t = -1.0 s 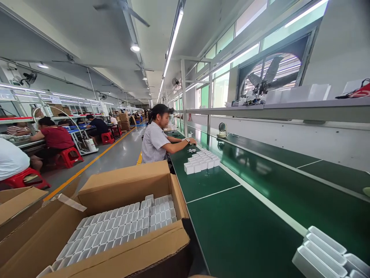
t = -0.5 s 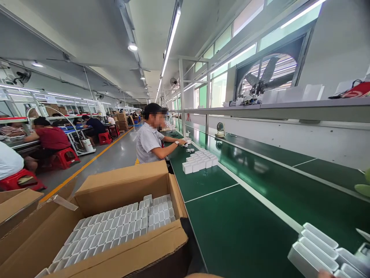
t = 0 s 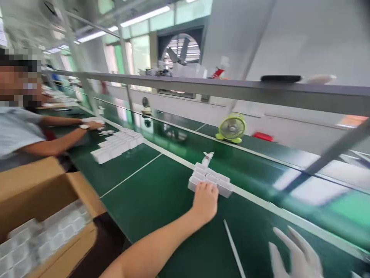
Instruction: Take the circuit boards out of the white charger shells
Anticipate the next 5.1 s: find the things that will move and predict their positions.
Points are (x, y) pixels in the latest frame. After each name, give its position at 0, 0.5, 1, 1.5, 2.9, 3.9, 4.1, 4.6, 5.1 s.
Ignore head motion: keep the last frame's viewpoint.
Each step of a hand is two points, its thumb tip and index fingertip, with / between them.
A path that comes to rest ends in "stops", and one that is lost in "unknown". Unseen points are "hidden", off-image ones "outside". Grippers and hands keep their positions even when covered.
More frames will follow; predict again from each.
white charger shell: hidden (205, 186) (244, 217) (262, 251) (263, 259) (257, 233) (248, 228) (254, 237) (246, 231)
left hand: (214, 196)/(215, 194) (211, 189)/(217, 189) (236, 220)/(243, 229) (253, 252)/(258, 262) (260, 272)/(268, 256) (254, 247)/(251, 220) (253, 240)/(251, 218) (253, 245)/(256, 222) (242, 237)/(248, 216)
right hand: (265, 234)/(271, 223) (282, 249)/(277, 232) (281, 250)/(275, 231) (251, 264)/(257, 229) (250, 268)/(266, 246) (249, 243)/(260, 236) (253, 248)/(254, 236) unknown

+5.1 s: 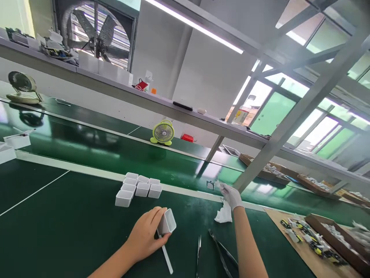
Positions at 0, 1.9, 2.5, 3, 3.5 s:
white charger shell: (167, 222) (170, 266) stops
left hand: (165, 229)/(168, 210) outside/(180, 242) stops

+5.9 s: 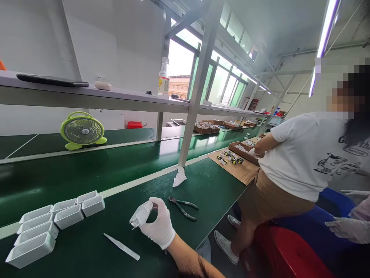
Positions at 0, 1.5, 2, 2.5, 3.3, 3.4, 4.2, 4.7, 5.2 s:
white charger shell: (145, 212) (149, 207) (148, 216) (139, 234) (132, 238) (131, 239) (129, 243) (130, 238) (149, 230)
circuit board with white plug cap: (137, 219) (148, 207) (144, 216) (135, 229) (136, 229) (136, 230) (132, 234) (132, 231) (157, 220)
right hand: (140, 218)/(150, 200) (133, 218)/(151, 196) (136, 220)/(149, 199) (138, 237)/(139, 217) (142, 235)/(133, 237) (143, 235)/(134, 238) (141, 240)/(133, 237) (143, 236)/(136, 234) (152, 235)/(147, 231)

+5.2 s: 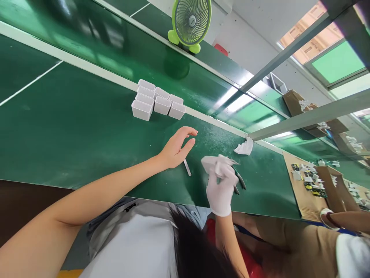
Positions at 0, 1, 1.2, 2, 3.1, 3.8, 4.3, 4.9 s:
white charger shell: (212, 165) hidden (264, 169) hidden hidden hidden hidden hidden
left hand: (195, 139)/(199, 135) (207, 214)/(220, 163) (208, 211)/(220, 163) (208, 212)/(211, 166) (207, 225)/(217, 169) (202, 227)/(223, 172) (194, 233)/(219, 172) (189, 244)/(215, 169)
right hand: (211, 169)/(210, 165) (214, 177)/(200, 166) (216, 177)/(207, 167) (207, 190)/(233, 185) (217, 187)/(213, 179) (211, 189)/(220, 187) (208, 189)/(207, 181) (211, 193)/(210, 184)

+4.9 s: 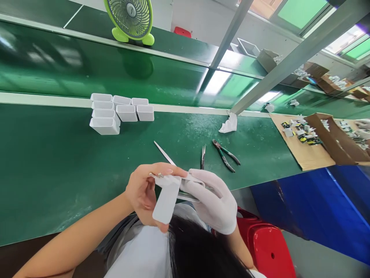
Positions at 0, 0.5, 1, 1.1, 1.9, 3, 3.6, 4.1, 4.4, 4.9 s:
white charger shell: (189, 189) (187, 181) (187, 184) (186, 183) hidden hidden hidden hidden hidden hidden
circuit board with white plug cap: (177, 191) (184, 179) (179, 181) (180, 180) hidden hidden hidden hidden hidden hidden
white charger shell: (145, 113) (145, 113) (145, 113) (145, 113) (145, 113) (147, 120) (144, 137) stops
left hand: (163, 260)/(171, 171) (160, 214)/(169, 160) (162, 225)/(169, 165) (166, 224)/(170, 165) (143, 129)/(141, 116) (149, 123)/(143, 110) (138, 117)/(131, 106) (127, 116)/(122, 112) (128, 117)/(122, 114) (142, 114)/(137, 111)
right hand: (193, 189)/(183, 183) (189, 187)/(195, 175) (189, 188)/(178, 182) (187, 188)/(181, 178) (179, 101)/(180, 100) (193, 129)/(191, 116) (191, 130)/(188, 118) (190, 131)/(186, 119) stops

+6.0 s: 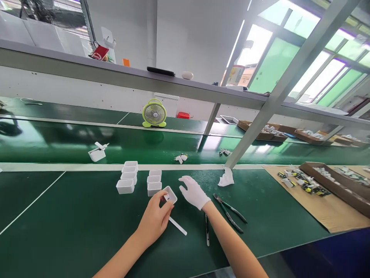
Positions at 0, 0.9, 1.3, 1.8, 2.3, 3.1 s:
white charger shell: (169, 195) (164, 193) (161, 193) (169, 198) (180, 219) (182, 234)
circuit board with white plug cap: (225, 153) (213, 149) (204, 180) (197, 182) (205, 224) (197, 233)
left hand: (168, 206)/(172, 203) (159, 197)/(163, 194) (155, 187)/(158, 188) (171, 206)/(161, 186) (176, 229)/(181, 202) (180, 243)/(186, 212)
right hand: (182, 186)/(179, 180) (210, 145)/(211, 146) (203, 166)/(206, 171) (197, 187)/(201, 185) (209, 245)/(209, 210) (194, 256)/(201, 217)

